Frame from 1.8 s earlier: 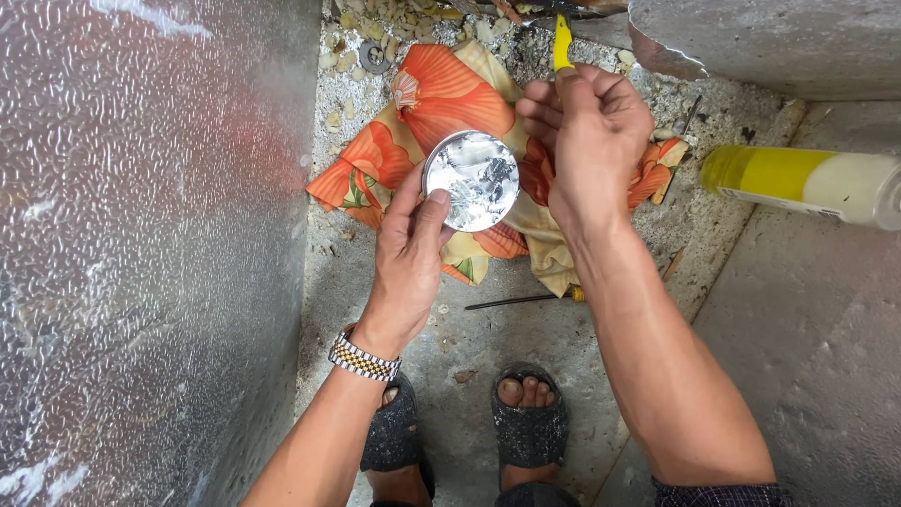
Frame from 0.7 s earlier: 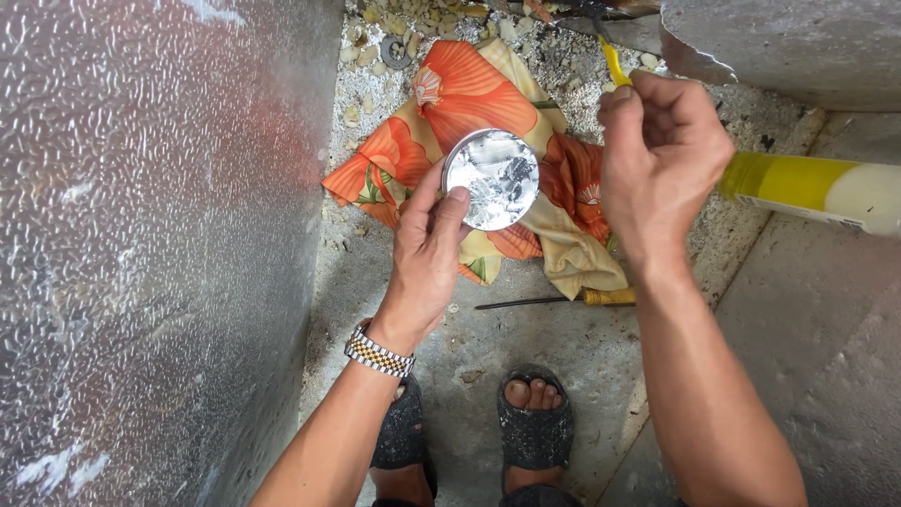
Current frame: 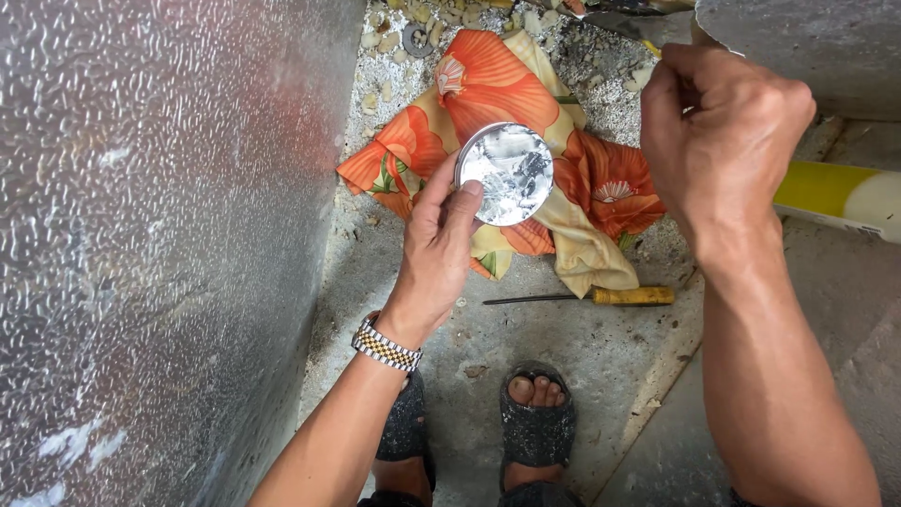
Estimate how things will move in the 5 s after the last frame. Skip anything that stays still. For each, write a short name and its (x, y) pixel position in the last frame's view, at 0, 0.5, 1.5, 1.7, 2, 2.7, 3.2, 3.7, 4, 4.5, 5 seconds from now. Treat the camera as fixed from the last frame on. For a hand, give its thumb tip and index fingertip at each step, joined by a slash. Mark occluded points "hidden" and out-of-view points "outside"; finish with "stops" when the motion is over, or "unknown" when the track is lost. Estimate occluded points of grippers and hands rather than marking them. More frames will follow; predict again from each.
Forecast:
round metal tin of grey paste: (504, 173) (508, 176) (506, 177) (507, 177) (505, 177) (502, 175) (508, 174) (525, 169) (533, 170) (535, 183) (538, 182)
yellow plastic spatula strip: (653, 49) (655, 31) (648, 45) (648, 31) (647, 33) (643, 29) (640, 117) (632, 170) (613, 169) (598, 180) (608, 176)
left hand: (474, 186)/(477, 147) (477, 188)/(477, 150) (476, 188)/(478, 150) (478, 190)/(481, 153) (474, 191)/(474, 150) (472, 188)/(472, 147) (479, 186)/(479, 147) (487, 180)/(490, 141) (499, 173)/(501, 133) (507, 178)/(512, 137) (504, 178)/(508, 139)
right hand: (679, 62)/(655, 58) (679, 46)/(658, 38) (675, 62)/(652, 69) (683, 47)/(654, 47) (672, 49)/(651, 31) (663, 53)/(644, 45) (665, 141)/(663, 129) (656, 185)/(649, 175) (643, 183)/(639, 172) (626, 195)/(617, 180) (638, 194)/(643, 173)

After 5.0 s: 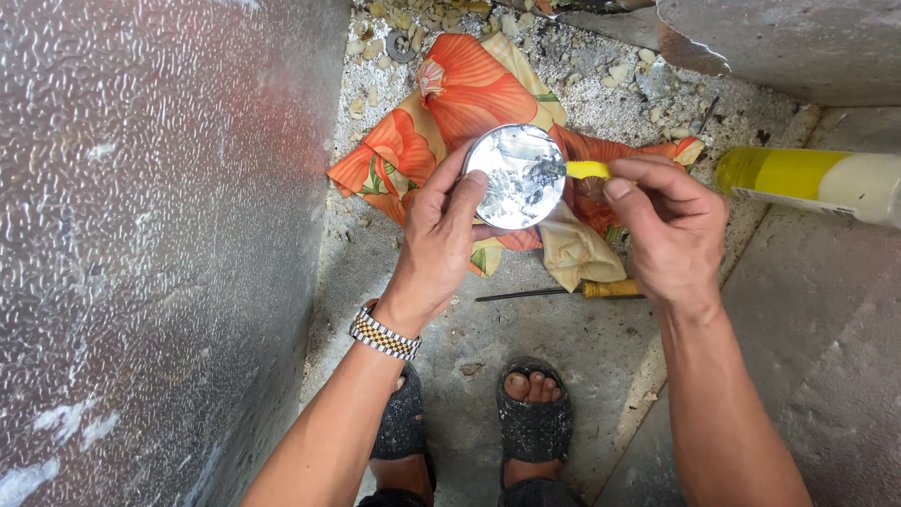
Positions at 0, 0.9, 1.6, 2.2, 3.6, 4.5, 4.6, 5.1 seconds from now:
round metal tin of grey paste: (515, 176) (510, 187) (505, 188) (505, 190) (492, 164) (485, 160) stops
yellow plastic spatula strip: (586, 169) (572, 179) (556, 200) (558, 184) (597, 92) (599, 31) (597, 33) (587, 61)
left hand: (482, 173)/(486, 137) (479, 177)/(487, 145) (478, 178)/(482, 147) (478, 177)/(483, 144) (469, 160)/(454, 129) (585, 407)/(571, 407) (566, 440)/(560, 436) (562, 463)/(550, 447)
right hand: (615, 185)/(619, 165) (591, 187)/(574, 182) (579, 200)/(559, 196) (584, 190)/(563, 185) (611, 118)/(609, 95) (600, 58)/(599, 55) (599, 59)/(593, 57) (591, 93)/(583, 84)

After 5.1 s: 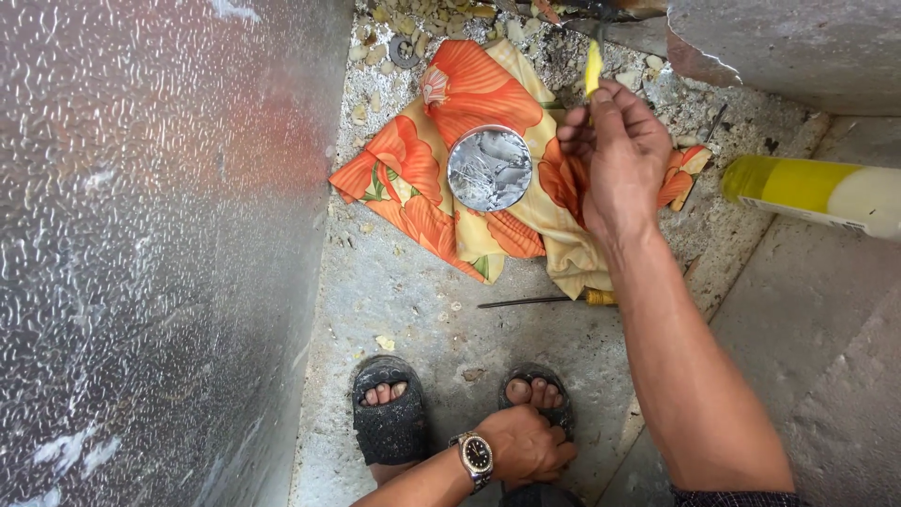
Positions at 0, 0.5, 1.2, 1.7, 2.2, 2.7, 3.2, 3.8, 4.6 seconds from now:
yellow plastic spatula strip: (594, 68) (600, 55) (596, 50) (583, 52) (605, 61) (583, 82) (620, 107) (615, 147) (619, 39)
left hand: (563, 468)/(551, 452) (562, 469)/(549, 449) (564, 467)/(548, 449) (563, 468)/(548, 450) (563, 466)/(550, 449) (562, 471)/(550, 450) (573, 219)/(568, 228) (553, 48)/(581, 69) (559, 469)/(552, 466)
right hand: (598, 100)/(590, 91) (602, 84)/(595, 74) (598, 81)/(593, 69) (585, 83)/(575, 71) (614, 91)/(608, 78) (598, 103)/(600, 83) (632, 124)/(628, 98) (614, 175)/(635, 146) (635, 60)/(626, 54)

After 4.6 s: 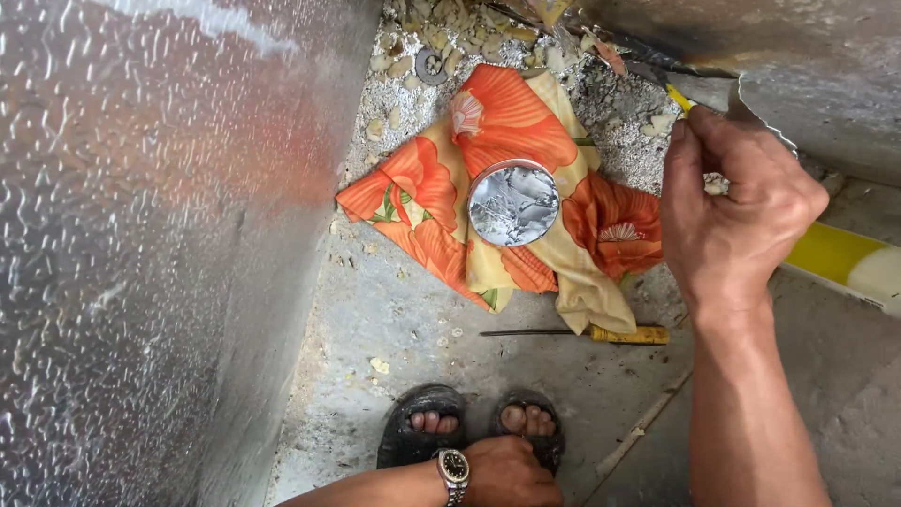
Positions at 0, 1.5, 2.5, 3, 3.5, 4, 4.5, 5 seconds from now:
yellow plastic spatula strip: (679, 97) (621, 89) (631, 114) (655, 94) (648, 90) (632, 133) (619, 115) (624, 114)
left hand: (548, 498)/(541, 495) (545, 488)/(542, 488) (541, 487)/(541, 489) (546, 490)/(542, 486) (544, 494)/(540, 488) (536, 482)/(542, 486) (540, 488)/(544, 487) (543, 493)/(545, 488)
right hand: (693, 122)/(683, 114) (583, 113)/(579, 116) (614, 152)/(597, 141) (627, 129)/(614, 111) (604, 107)/(603, 117) (606, 168)/(585, 175) (596, 143)/(578, 121) (604, 142)/(596, 129)

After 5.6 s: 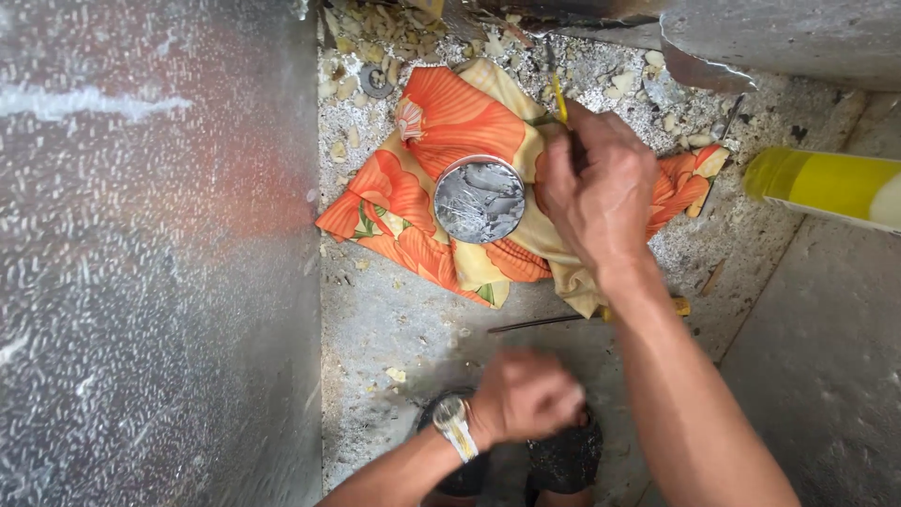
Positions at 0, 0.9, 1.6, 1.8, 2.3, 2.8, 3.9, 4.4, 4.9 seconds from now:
yellow plastic spatula strip: (560, 101) (593, 174) (585, 175) stops
small yellow-handled screwdriver: (721, 142) (721, 142) (744, 189) (632, 166) (623, 145) (599, 116) (584, 115) (588, 116) (580, 109)
left hand: (581, 390)/(551, 403) (568, 69)/(578, 33) (598, 123)/(599, 81) (629, 134)/(630, 130) (578, 99)/(582, 92) (554, 85)/(545, 61) (551, 97)/(536, 58) (549, 100)/(534, 64) (544, 93)/(536, 57)
right hand: (559, 128)/(550, 122) (592, 208)/(579, 213) (736, 229)/(715, 233) (647, 207)/(648, 184) (650, 163)/(655, 132) (622, 141)/(635, 109) (599, 132)/(621, 111) (607, 133)/(626, 113) (594, 124)/(622, 107)

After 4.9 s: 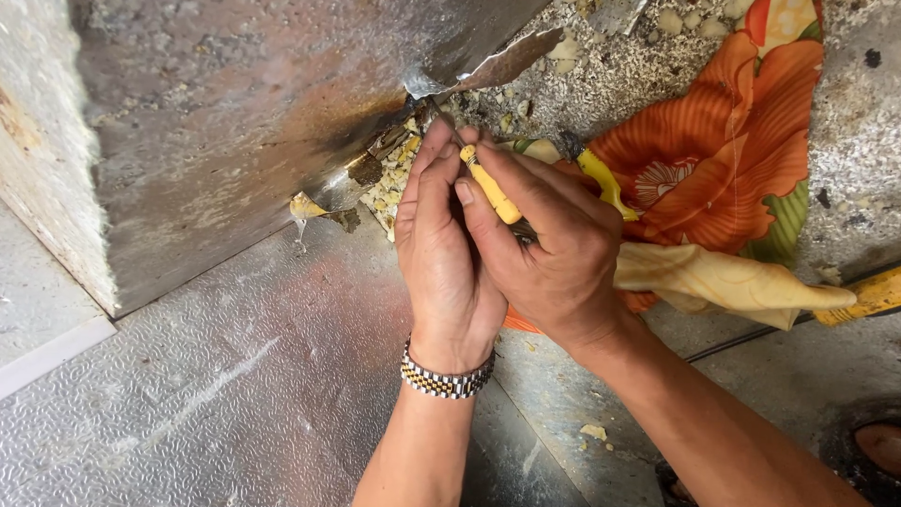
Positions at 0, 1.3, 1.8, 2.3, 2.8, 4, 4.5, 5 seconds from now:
small yellow-handled screwdriver: (472, 159) (489, 156) stops
left hand: (453, 160)/(446, 125) (472, 158)/(472, 125) (468, 155)/(465, 119) (472, 154)/(472, 119) stops
right hand: (472, 176)/(477, 144) (497, 171)/(498, 142) (497, 163)/(497, 131) (492, 171)/(496, 137) (494, 171)/(493, 138) (496, 171)/(499, 146) stops

